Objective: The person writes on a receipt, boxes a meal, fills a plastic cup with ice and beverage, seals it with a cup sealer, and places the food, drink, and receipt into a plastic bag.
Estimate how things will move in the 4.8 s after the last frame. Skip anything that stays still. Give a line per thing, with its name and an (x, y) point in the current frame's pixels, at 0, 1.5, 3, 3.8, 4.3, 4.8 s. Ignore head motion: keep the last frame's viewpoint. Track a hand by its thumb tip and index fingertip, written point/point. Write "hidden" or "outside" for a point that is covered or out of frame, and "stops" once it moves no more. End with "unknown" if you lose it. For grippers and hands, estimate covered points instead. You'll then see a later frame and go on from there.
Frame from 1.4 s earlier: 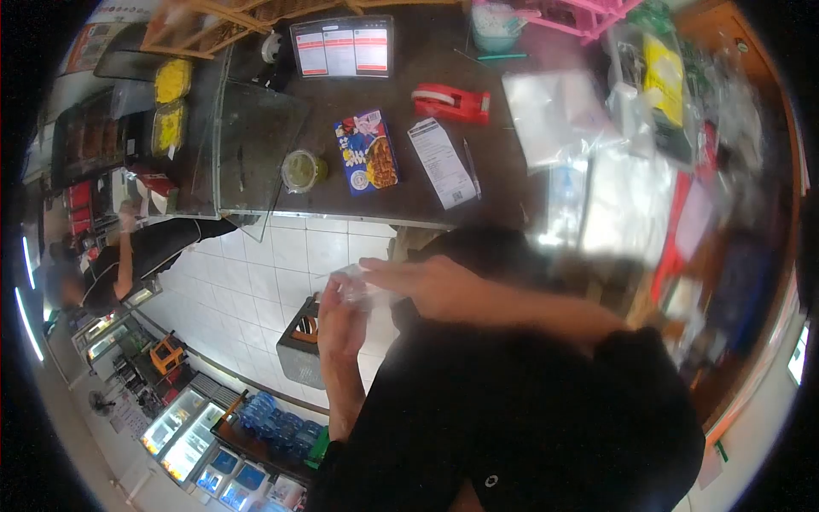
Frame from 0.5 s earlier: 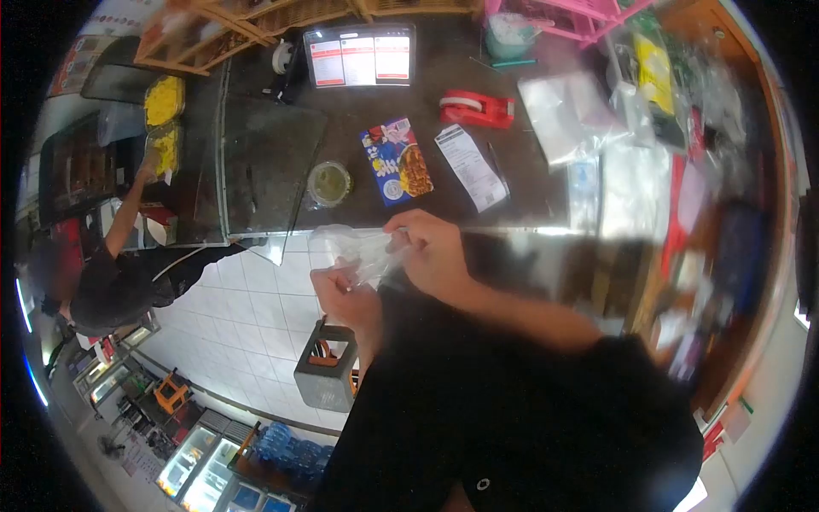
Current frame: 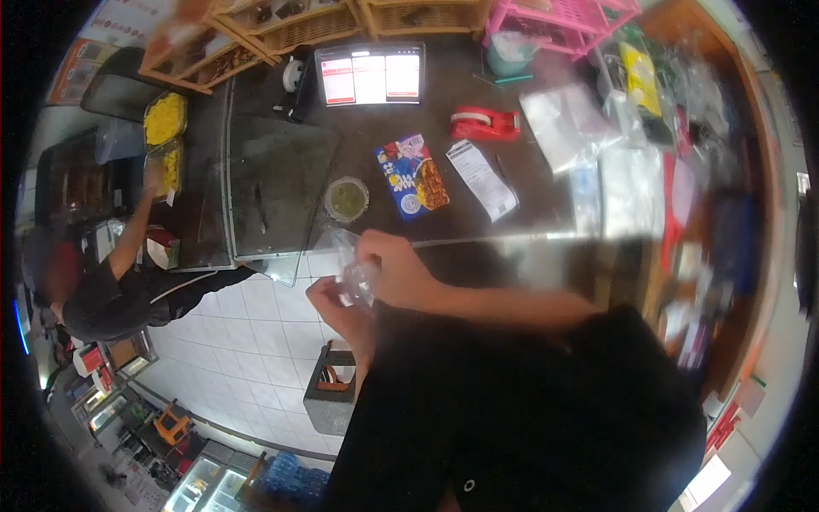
small clear plastic cup bag: (351, 269) (347, 314) (338, 225) (339, 217) stops
sealed plastic cup of green drink: (346, 200) (346, 200) (354, 223) (364, 207) (354, 199) (348, 209)
left hand: (340, 280)/(325, 282) (321, 325)/(327, 314) (329, 233)/(332, 231) (325, 222)/(329, 219) (332, 222)/(332, 218) (320, 232)/(315, 229)
right hand: (371, 273)/(372, 265) (356, 121)/(347, 110) (351, 228)/(339, 202) (359, 206)/(359, 193) (350, 198)/(351, 185) (362, 202)/(367, 193)

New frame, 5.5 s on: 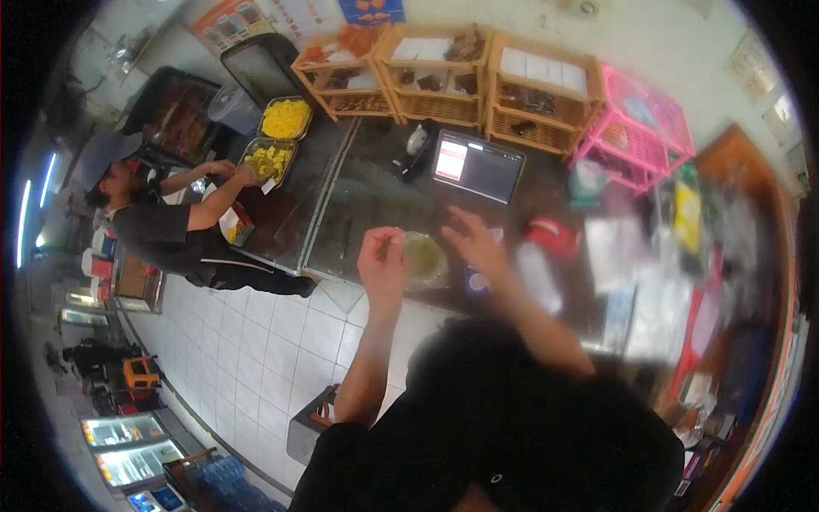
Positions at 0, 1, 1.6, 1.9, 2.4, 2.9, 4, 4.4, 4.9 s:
small clear plastic cup bag: (420, 260) (460, 225) (431, 240) (449, 232) (441, 212) (444, 209) (428, 214) (444, 209) (425, 219)
sealed plastic cup of green drink: (422, 259) (463, 231) (437, 237) (456, 234) (447, 220) (443, 219) (437, 213) (448, 210) (429, 217)
large clear plastic carrier bag: hidden hidden hidden hidden hidden hidden (631, 251) (663, 239) (652, 256)
left hand: (399, 238)/(397, 237) (454, 209)/(448, 201) (427, 227)/(419, 225) (437, 217)/(426, 207) (438, 238)/(426, 228) (440, 245)/(428, 236) (430, 230)/(427, 225) (437, 203)/(434, 206) (423, 222)/(419, 223)
right hand: (448, 233)/(447, 223) (548, 351)/(543, 341) (627, 237)/(627, 232) (612, 225)/(610, 215) (665, 225)/(664, 220) (630, 286)/(625, 280) (647, 255)/(648, 253) (681, 210)/(682, 203) (701, 236)/(698, 238)

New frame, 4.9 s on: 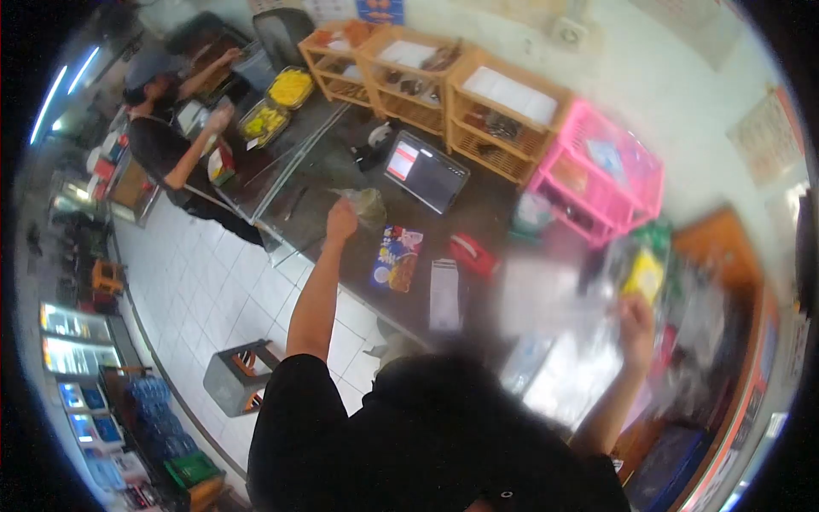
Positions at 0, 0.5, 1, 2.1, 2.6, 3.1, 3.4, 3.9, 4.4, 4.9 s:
blue printed meal box: (398, 259) (398, 259) (398, 259) (398, 259) (398, 259) (398, 259) (398, 259) (398, 250) (391, 248) (337, 273)
large clear plastic carrier bag: (550, 305) (537, 309) (482, 289) (394, 361) (346, 301) (326, 281) (314, 274) (292, 275) (320, 259) (319, 261)
left hand: (352, 206)/(350, 206) (373, 233)/(363, 225) (471, 263)/(463, 279) (377, 361)/(369, 358) (324, 310)/(319, 304) (276, 288)/(267, 297) (263, 274)/(257, 273) (289, 253)/(285, 244) (300, 230)/(306, 228) (287, 229)/(301, 228)
right hand: (621, 303)/(617, 304) (574, 319)/(571, 321) (580, 296)/(572, 296) (379, 361)/(381, 362) (356, 334)/(363, 328) (371, 283)/(375, 286) (378, 261)/(387, 265) (370, 252)/(404, 234) (371, 264)/(395, 213) (322, 292)/(322, 245)

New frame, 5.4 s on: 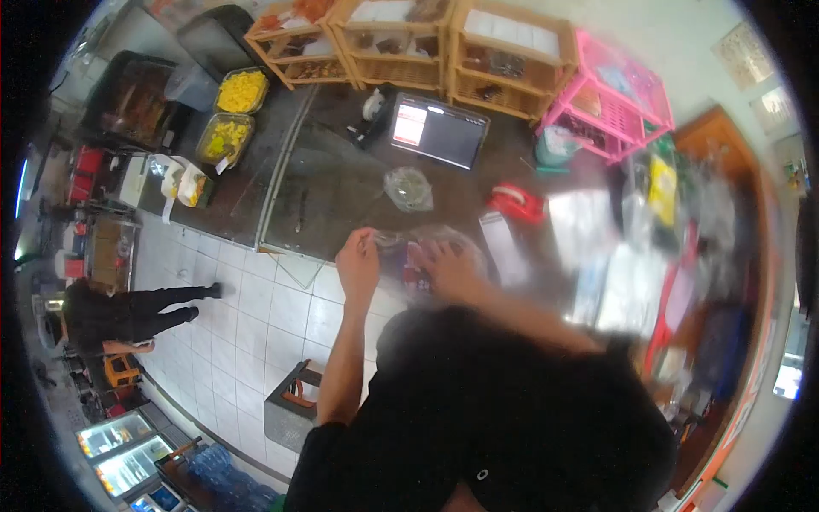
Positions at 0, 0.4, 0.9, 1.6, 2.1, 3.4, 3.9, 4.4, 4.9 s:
small clear plastic cup bag: (408, 189) (408, 189) (408, 189) (408, 189) (408, 189) (408, 189) (405, 206) (400, 228) hidden
sealed plastic cup of green drink: (409, 189) (409, 189) (409, 189) (409, 189) (409, 189) (409, 189) (409, 189) (401, 230) (399, 241)
blue printed meal box: (422, 265) (419, 257) (430, 266) (426, 253) (432, 251) (433, 252) (436, 248) (436, 248) (428, 241)
large clear plastic carrier bag: (417, 262) (427, 261) (421, 262) (428, 262) (422, 251) (423, 258) (430, 253) (417, 249) (415, 241)
left hand: (363, 240)/(363, 235) (382, 237)/(379, 238) (365, 250)/(369, 240) (404, 251)/(410, 253) (379, 248)/(378, 240) (367, 245)/(365, 248) (428, 271)/(416, 257) (378, 218)/(383, 208) (376, 229)/(381, 216)
right hand: (432, 284)/(416, 250) (435, 273)/(422, 245) (430, 286)/(402, 258) (442, 271)/(438, 245) (437, 264)/(427, 235) (448, 270)/(437, 229) (410, 196)/(395, 163) (411, 246)/(400, 205) (425, 259)/(417, 218)

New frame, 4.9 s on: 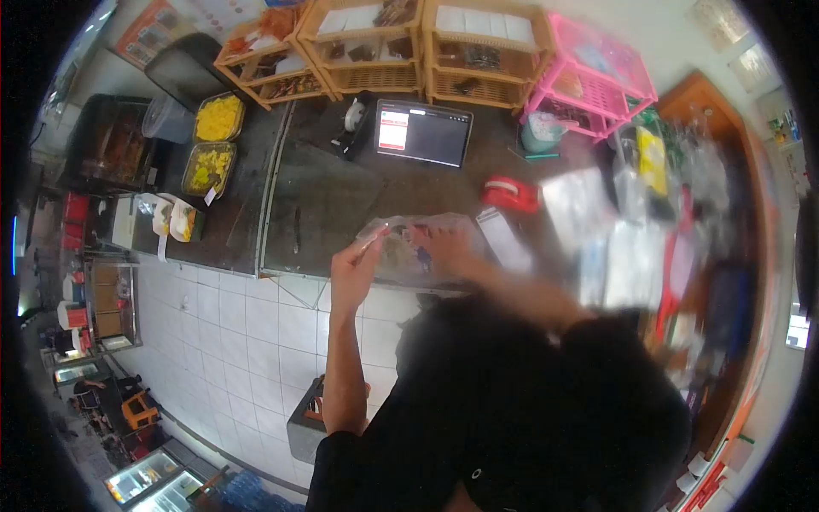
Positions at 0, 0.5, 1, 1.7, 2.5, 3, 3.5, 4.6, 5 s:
blue printed meal box: (429, 248) (448, 250) (455, 248) stops
large clear plastic carrier bag: (416, 250) (428, 245) (460, 242) (453, 242) (453, 242) (453, 242) (442, 246) (451, 239) (456, 234)
pack of black plastic cutlery: hidden hidden (636, 209) (558, 202) (569, 247) (612, 166) (656, 176) stops
left hand: (376, 246)/(379, 231) (364, 226)/(366, 236) (378, 241)/(379, 247) (626, 180)/(610, 173) (630, 258)/(620, 232) (668, 198)/(643, 168) (391, 259)/(374, 250) (384, 238)/(386, 247) (385, 232)/(387, 239)
right hand: (427, 266)/(414, 225) (525, 267)/(513, 252) (657, 195)/(657, 194) (654, 223)/(650, 200) (650, 201)/(642, 187) (709, 256)/(701, 256) (457, 273)/(443, 268) (639, 197)/(649, 195) (632, 196)/(635, 196)

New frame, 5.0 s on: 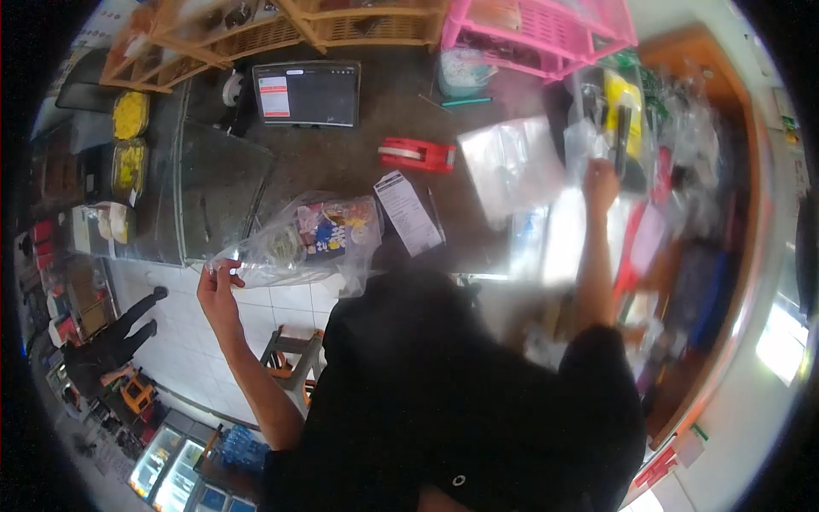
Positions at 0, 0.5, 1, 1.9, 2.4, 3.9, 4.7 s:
blue printed meal box: (334, 227) (334, 227) (334, 227) (334, 227) (334, 227) (334, 227) (354, 338)
large clear plastic carrier bag: (307, 243) (313, 239) (315, 251) (315, 251) (315, 251) (315, 242) (278, 358)
left hand: (224, 262)/(232, 265) (228, 263)/(233, 265) (329, 243)/(305, 206) (217, 291)/(193, 288) (251, 282)/(256, 270) (322, 239)/(315, 224) (214, 379)/(196, 357)
right hand: (586, 161)/(590, 160) (616, 163)/(618, 167) (671, 170)/(660, 170) (562, 244)/(554, 232) (269, 255)/(260, 243) (339, 301)/(327, 269) (314, 306)/(296, 272)

